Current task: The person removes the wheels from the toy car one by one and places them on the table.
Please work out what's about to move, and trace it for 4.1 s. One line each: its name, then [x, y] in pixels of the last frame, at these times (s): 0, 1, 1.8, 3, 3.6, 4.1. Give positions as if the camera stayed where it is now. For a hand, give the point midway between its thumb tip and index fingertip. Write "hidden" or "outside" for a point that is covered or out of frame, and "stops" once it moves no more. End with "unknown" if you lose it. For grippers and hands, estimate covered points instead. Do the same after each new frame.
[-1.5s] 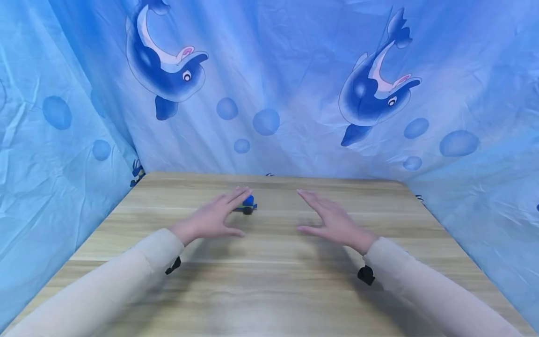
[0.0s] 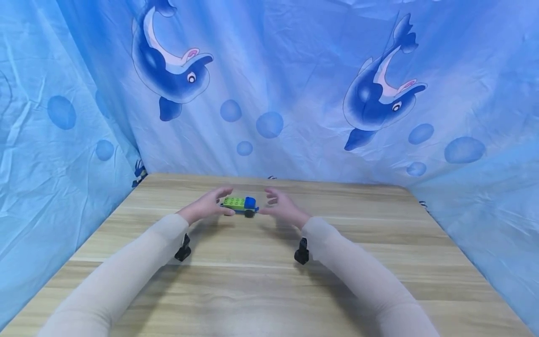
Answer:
green and blue toy car: [240, 204] [242, 203] [245, 200] [263, 203] [268, 199] [272, 201]
black toy wheel: [249, 213] [251, 212] [255, 209] [274, 203] [279, 199] [282, 199]
black toy wheel: [227, 213] [229, 212] [232, 210] [252, 218] [259, 217] [262, 220]
left hand: [227, 201] [232, 203] [238, 200] [262, 206] [267, 202] [272, 205]
right hand: [256, 201] [246, 205] [250, 199] [267, 191] [275, 209] [274, 208]

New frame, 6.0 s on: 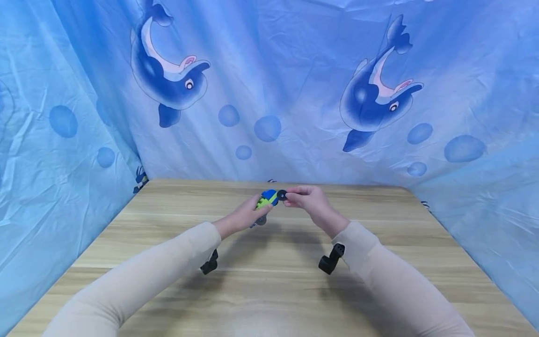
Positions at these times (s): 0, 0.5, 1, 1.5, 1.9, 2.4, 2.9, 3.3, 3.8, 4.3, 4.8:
green and blue toy car: [266, 201] [257, 199] [257, 197] [257, 196] [256, 196] [255, 198] [260, 198] [260, 200] [261, 200] stops
black toy wheel: [282, 195] [283, 195] [279, 197] [275, 202] [270, 208] stops
black toy wheel: [261, 220] [251, 218] [251, 217] [252, 216] [251, 216] [251, 218] [254, 218] [255, 221] [257, 220] [258, 217] [260, 215]
left hand: [266, 204] [253, 200] [255, 199] [255, 198] [254, 199] [254, 201] [258, 202] [259, 204] [260, 201] stops
right hand: [281, 195] [283, 194] [278, 196] [273, 201] [274, 207] [272, 209] [271, 206] [269, 202] [264, 209] [257, 219] [253, 224]

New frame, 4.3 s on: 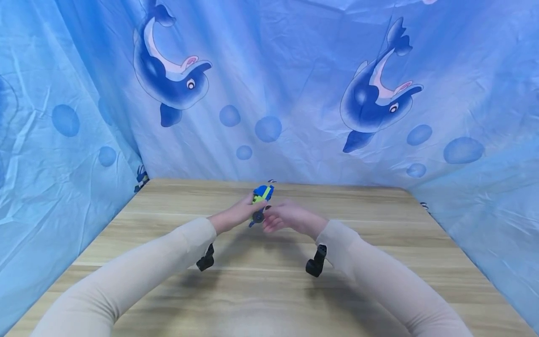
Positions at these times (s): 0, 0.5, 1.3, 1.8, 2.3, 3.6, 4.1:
black toy wheel: [259, 216] [261, 215] [259, 213] [261, 215] [262, 216] [289, 204] [290, 209]
right hand: [257, 219] [253, 223] [251, 223] [255, 224] [257, 218] [287, 203] [290, 208]

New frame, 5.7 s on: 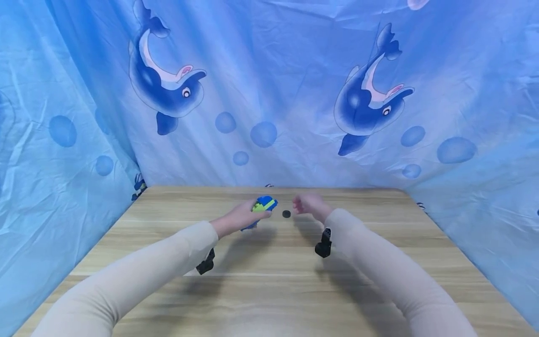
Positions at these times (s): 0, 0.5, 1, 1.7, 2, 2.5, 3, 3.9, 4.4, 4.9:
green and blue toy car: [262, 207] [268, 206] [272, 203] [271, 199] [276, 188] [271, 194] [263, 197] [265, 205] [265, 209] [265, 210]
black toy wheel: hidden hidden hidden hidden [267, 180] [263, 181] [262, 182] [273, 196] [275, 203] [276, 204]
black toy wheel: hidden hidden hidden hidden [291, 182] [285, 188] [276, 201] [266, 221] [264, 227] [266, 228]
left hand: [263, 207] [269, 210] [273, 203] [267, 201] [262, 201] [266, 193] [260, 191] [264, 203] [268, 210] [270, 210]
right hand: [290, 202] [283, 195] [271, 200] [276, 196] [283, 191] [276, 199] [269, 205] [270, 203] [269, 210] [269, 210]

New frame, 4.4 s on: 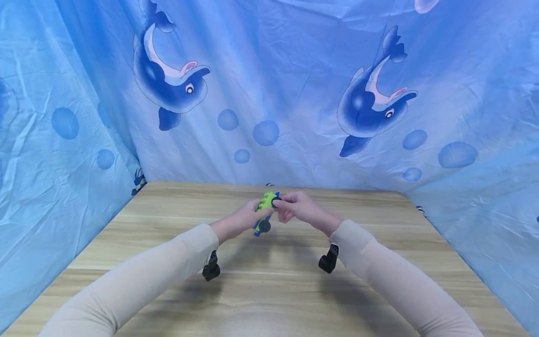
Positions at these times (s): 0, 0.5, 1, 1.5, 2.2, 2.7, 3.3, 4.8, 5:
black toy wheel: [276, 202] [277, 203] [277, 204] [283, 191] [295, 193] [302, 208] [307, 214] stops
left hand: [269, 209] [271, 209] [270, 211] [264, 210] [258, 211] [256, 211] [259, 210] [265, 203] [266, 202]
right hand: [271, 209] [270, 209] [271, 210] [276, 198] [291, 196] [301, 207] [307, 211] [300, 205] [289, 210]

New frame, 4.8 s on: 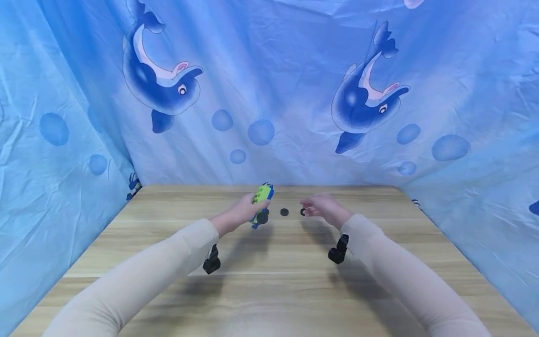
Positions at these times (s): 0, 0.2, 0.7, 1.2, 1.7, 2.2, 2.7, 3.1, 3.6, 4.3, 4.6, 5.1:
black toy wheel: [262, 217] [264, 217] [266, 216] [268, 215] [267, 218] [269, 215] [270, 211] [270, 209] [287, 200] [302, 196] [312, 196] [324, 206]
right hand: [298, 203] [287, 209] [263, 222] [260, 224] [261, 228] [263, 224] [263, 219] [264, 216] [283, 206] [300, 202] [311, 202] [322, 212]

